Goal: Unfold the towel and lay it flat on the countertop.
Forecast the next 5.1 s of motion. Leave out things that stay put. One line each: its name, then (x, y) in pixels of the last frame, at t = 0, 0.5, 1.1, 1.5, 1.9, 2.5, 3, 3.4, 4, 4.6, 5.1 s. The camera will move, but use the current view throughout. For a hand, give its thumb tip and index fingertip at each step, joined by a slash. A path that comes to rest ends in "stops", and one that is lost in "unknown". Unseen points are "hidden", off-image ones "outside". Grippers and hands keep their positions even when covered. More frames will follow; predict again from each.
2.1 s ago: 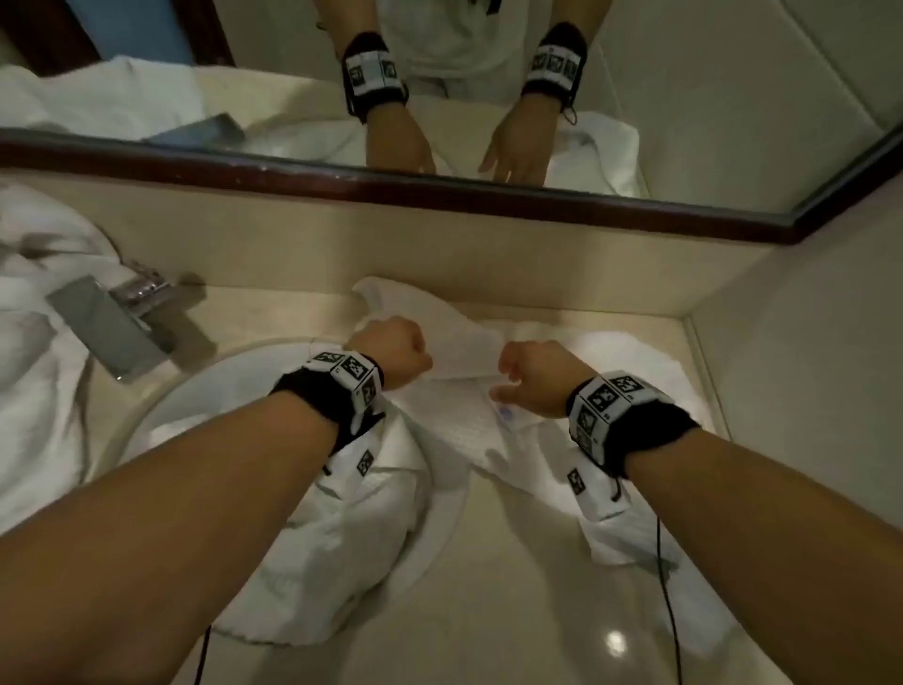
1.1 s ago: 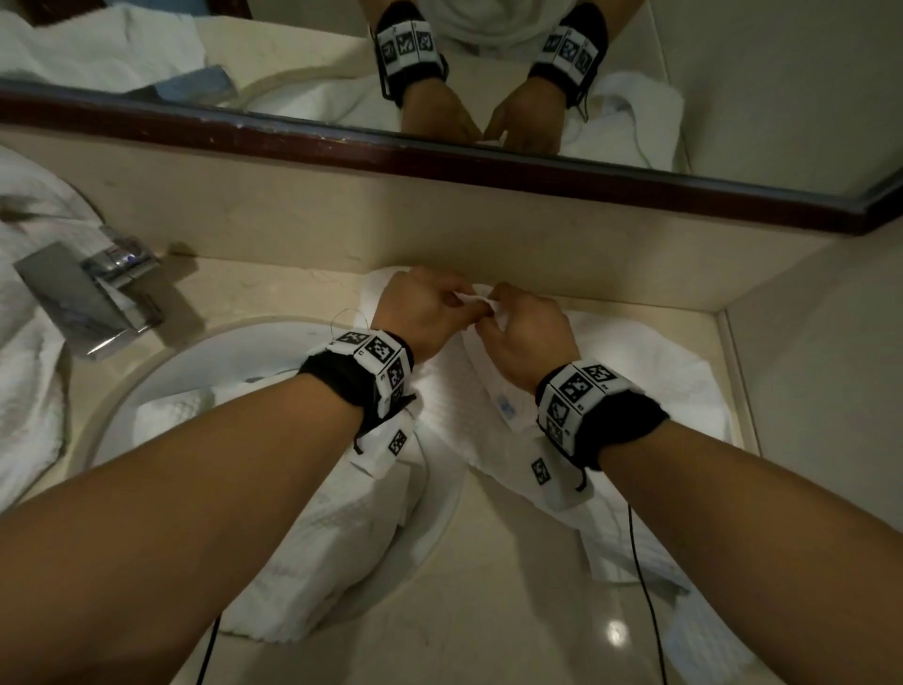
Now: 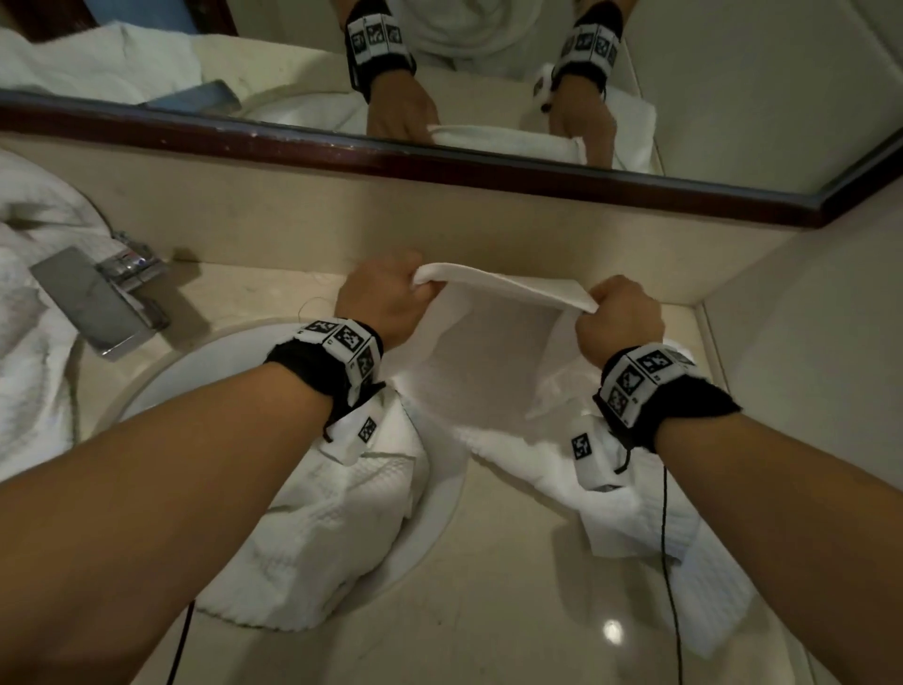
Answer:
white textured towel with embossed flower: (543, 424) (548, 418) (572, 429) (609, 485) outside outside hidden hidden hidden hidden hidden
left hand: (438, 269)/(417, 289) (446, 280)/(426, 301) (504, 306)/(479, 326) (551, 384)/(512, 403) outside/(627, 666) unknown
right hand: (590, 316)/(591, 301) (647, 295)/(633, 331) (730, 304)/(703, 318) (813, 389)/(776, 399) outside unknown

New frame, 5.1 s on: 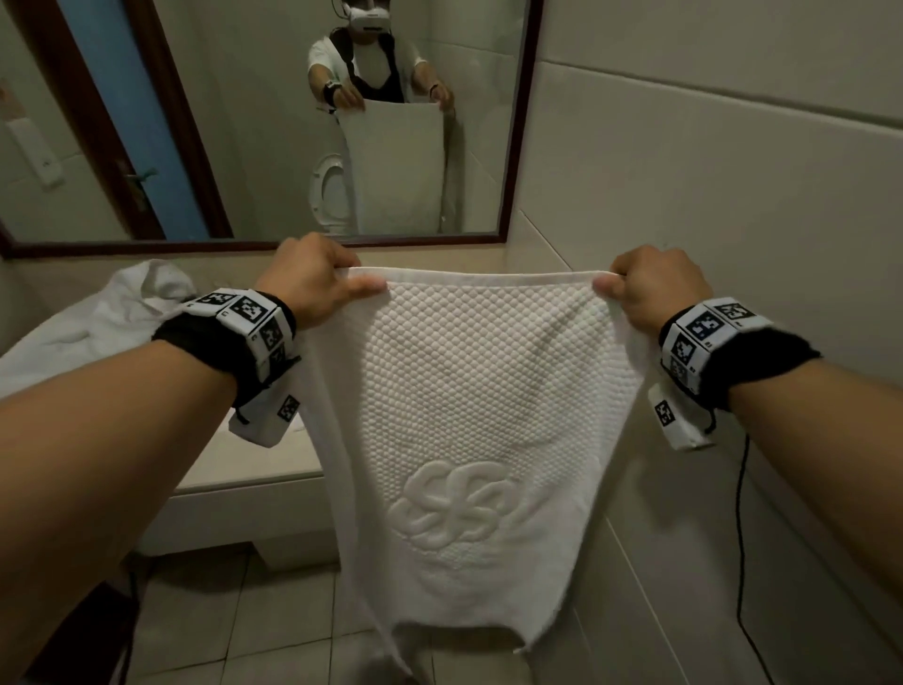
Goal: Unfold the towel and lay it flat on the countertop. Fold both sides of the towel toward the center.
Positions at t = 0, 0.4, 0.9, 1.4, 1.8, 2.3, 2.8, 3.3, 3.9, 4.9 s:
white textured towel with embossed flower: (463, 459) (435, 360) (428, 359) (435, 348) (440, 365) (437, 370) (435, 374) (435, 382) (430, 374) (430, 374)
left hand: (389, 277)/(367, 289) (383, 278)/(360, 269) (347, 258)/(348, 253) (360, 257)/(351, 262) (375, 270)/(368, 278) (371, 274)/(368, 283) (369, 286)/(366, 291) (374, 300)/(363, 302) (359, 312)/(346, 306) (339, 330)/(334, 340)
right hand: (592, 282)/(616, 299) (539, 282)/(584, 271) (546, 244)/(544, 245) (522, 246)/(519, 250) (503, 269)/(508, 274) (500, 276)/(500, 284) (489, 281)/(492, 286) (483, 289)/(488, 285) (459, 284)/(464, 290) (329, 302)/(336, 306)

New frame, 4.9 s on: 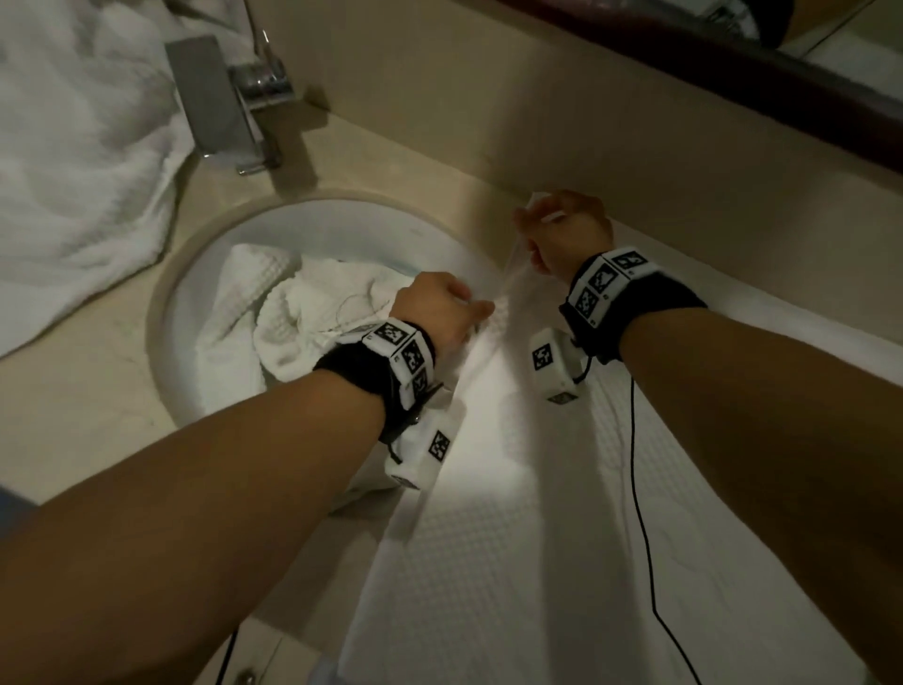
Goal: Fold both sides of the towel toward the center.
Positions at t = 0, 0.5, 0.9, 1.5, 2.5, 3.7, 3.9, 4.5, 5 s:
white textured towel with embossed flower: (621, 494) (608, 486) (620, 512) (646, 580) (748, 601) (717, 570) (710, 554) (712, 602) (726, 580)
left hand: (495, 299)/(475, 310) (516, 315)/(488, 328) (535, 330)/(521, 332) (619, 535)/(593, 515) outside outside outside (790, 466)/(804, 474) (819, 368)/(826, 350)
right hand: (511, 208)/(522, 220) (502, 214)/(561, 209) (563, 206)/(583, 220) (893, 332)/(898, 381) outside (807, 469)/(800, 458) (829, 471)/(833, 454) (864, 445)/(900, 421) outside

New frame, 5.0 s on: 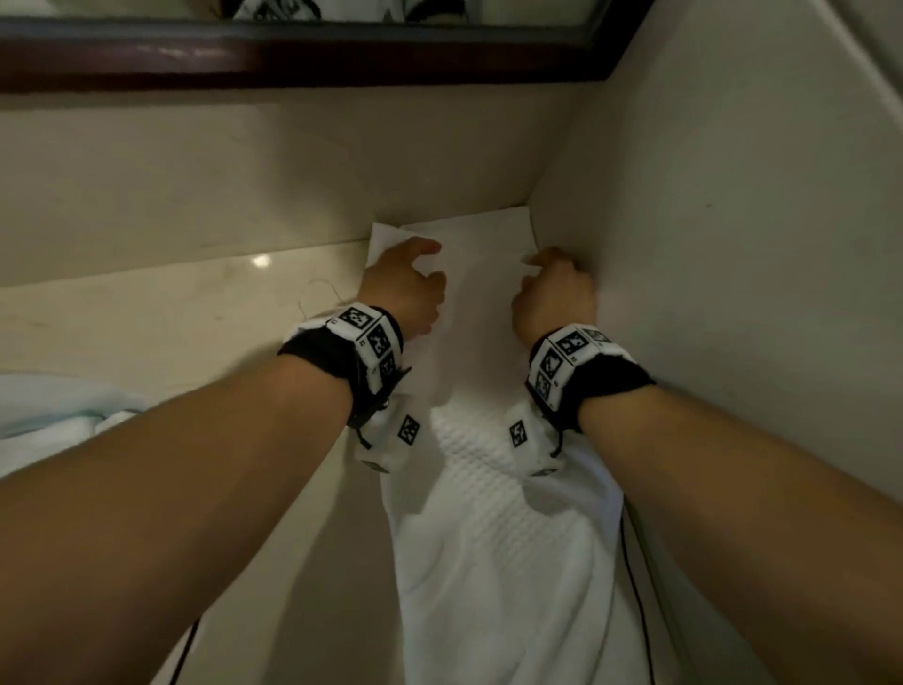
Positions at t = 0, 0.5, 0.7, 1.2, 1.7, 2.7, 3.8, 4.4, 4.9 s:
white textured towel with embossed flower: (494, 487) (480, 463) (476, 461) (454, 455) (448, 461) (460, 544) (481, 565) (501, 586) (490, 552)
left hand: (440, 269)/(442, 248) (420, 268)/(401, 240) (403, 266)/(367, 250) (345, 253)/(334, 262) (339, 246)/(307, 240) (384, 461)/(385, 469) outside outside outside
right hand: (533, 284)/(528, 261) (527, 269)/(526, 240) (534, 257)/(523, 239) (501, 204)/(505, 197) (479, 240)/(480, 215) (455, 450)/(470, 423) outside outside outside

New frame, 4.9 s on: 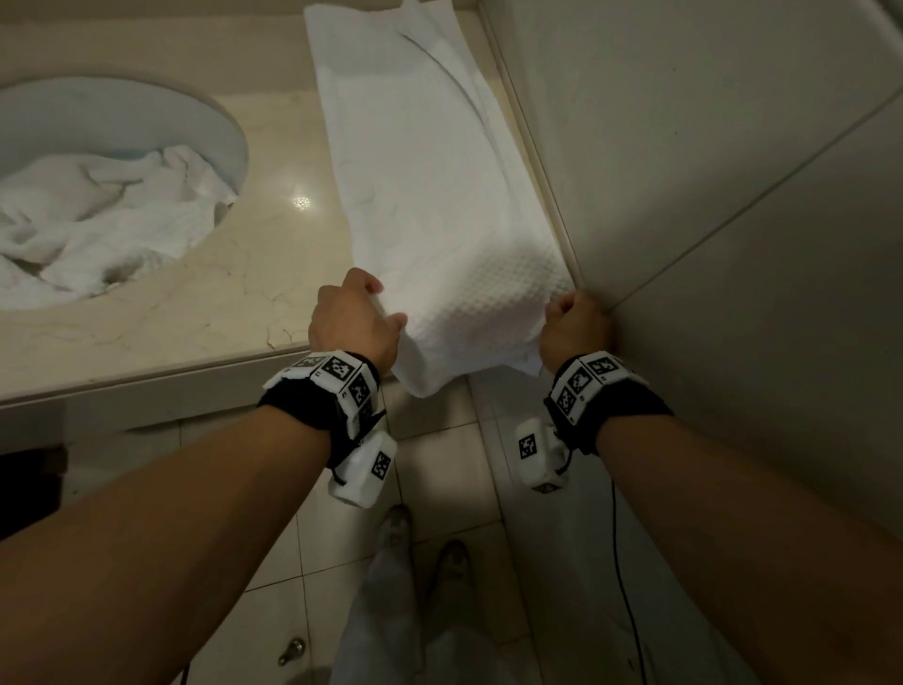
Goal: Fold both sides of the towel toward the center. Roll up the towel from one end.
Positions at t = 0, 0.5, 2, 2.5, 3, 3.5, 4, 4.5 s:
white textured towel with embossed flower: (437, 212) (437, 211) (413, 210) (413, 210) (413, 210) (419, 216) (409, 203) (409, 203)
left hand: (402, 312)/(374, 287) (383, 285)/(373, 304) (303, 183)/(280, 191) (307, 3)/(311, 32) (340, 12)/(347, 29) (350, 17)/(352, 39) (344, 122)/(344, 119) (352, 258)/(336, 239)
right hand: (555, 304)/(553, 311) (538, 287)/(542, 295) (492, 198)/(505, 202) (431, 22)/(444, 34) (371, 32)/(384, 32) (430, 33)/(455, 34) (452, 116)/(476, 113) (490, 273)/(524, 262)

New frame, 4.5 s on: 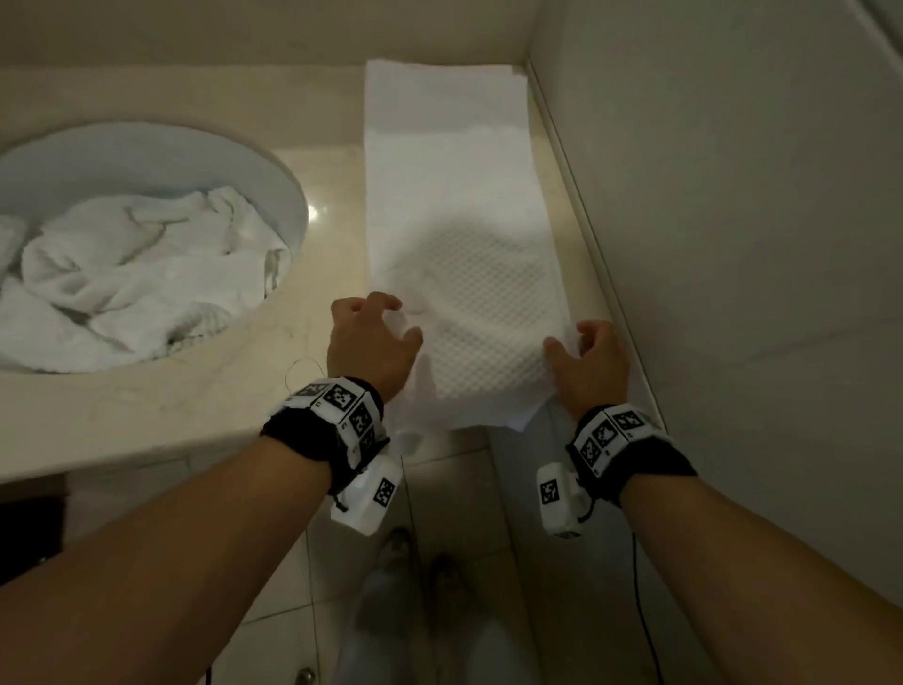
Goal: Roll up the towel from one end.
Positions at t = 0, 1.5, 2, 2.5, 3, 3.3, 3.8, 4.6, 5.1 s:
white textured towel with embossed flower: (463, 261) (467, 332) (476, 349) (482, 368) (491, 374) (489, 378) (492, 382) (485, 360) (487, 358)
left hand: (417, 326)/(398, 304) (442, 455)/(409, 419) (460, 505)/(442, 482) (439, 531)/(429, 493) (445, 581)/(463, 586) (423, 626)/(461, 597) (439, 571)/(444, 581) (407, 548)/(420, 565) (411, 553)/(465, 567)
right hand: (546, 340)/(576, 328) (514, 436)/(514, 427) (549, 473)/(538, 479) (563, 517)/(587, 474) (598, 568)/(600, 556) (626, 614)/(632, 581) (660, 610)/(616, 551) (604, 564)/(617, 550) (627, 527)/(626, 538)

